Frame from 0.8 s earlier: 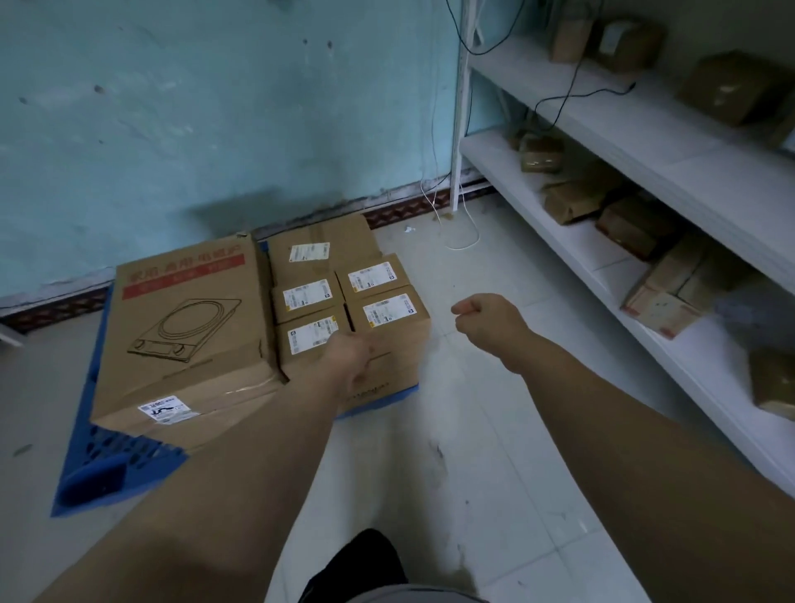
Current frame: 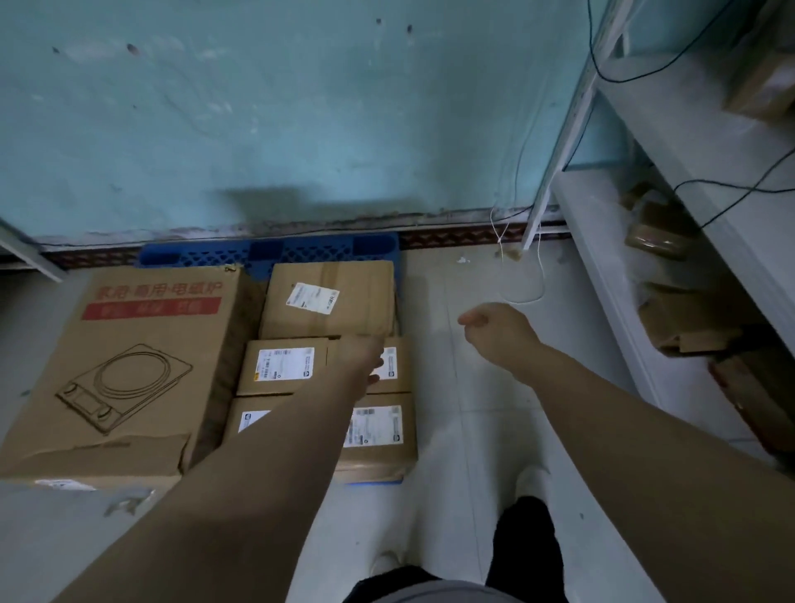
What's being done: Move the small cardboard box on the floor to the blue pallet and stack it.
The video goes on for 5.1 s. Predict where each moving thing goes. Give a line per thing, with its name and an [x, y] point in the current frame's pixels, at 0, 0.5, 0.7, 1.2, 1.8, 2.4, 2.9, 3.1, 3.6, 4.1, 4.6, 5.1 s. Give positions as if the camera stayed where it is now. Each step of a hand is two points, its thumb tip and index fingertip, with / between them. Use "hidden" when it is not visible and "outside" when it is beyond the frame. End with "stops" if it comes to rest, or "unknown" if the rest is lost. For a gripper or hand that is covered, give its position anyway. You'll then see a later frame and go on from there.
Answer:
left hand: [382, 339]/[382, 342] [372, 287]/[375, 295] [352, 270]/[347, 283] [310, 251]/[315, 255] [339, 275]/[345, 294] [366, 316]/[356, 333] [369, 305]/[359, 330] [358, 301]/[347, 327] [358, 415]/[346, 450] [355, 430]/[360, 453] [346, 423]/[356, 448] [303, 434]/[297, 466]
right hand: [473, 327]/[461, 317] [462, 237]/[449, 242] [429, 217]/[415, 225] [363, 185]/[353, 196] [346, 224]/[341, 236] [356, 274]/[356, 270] [359, 263]/[347, 259] [355, 262]/[332, 253] [353, 333]/[339, 334] [360, 361]/[347, 343] [356, 355]/[340, 337] [345, 368]/[297, 365]

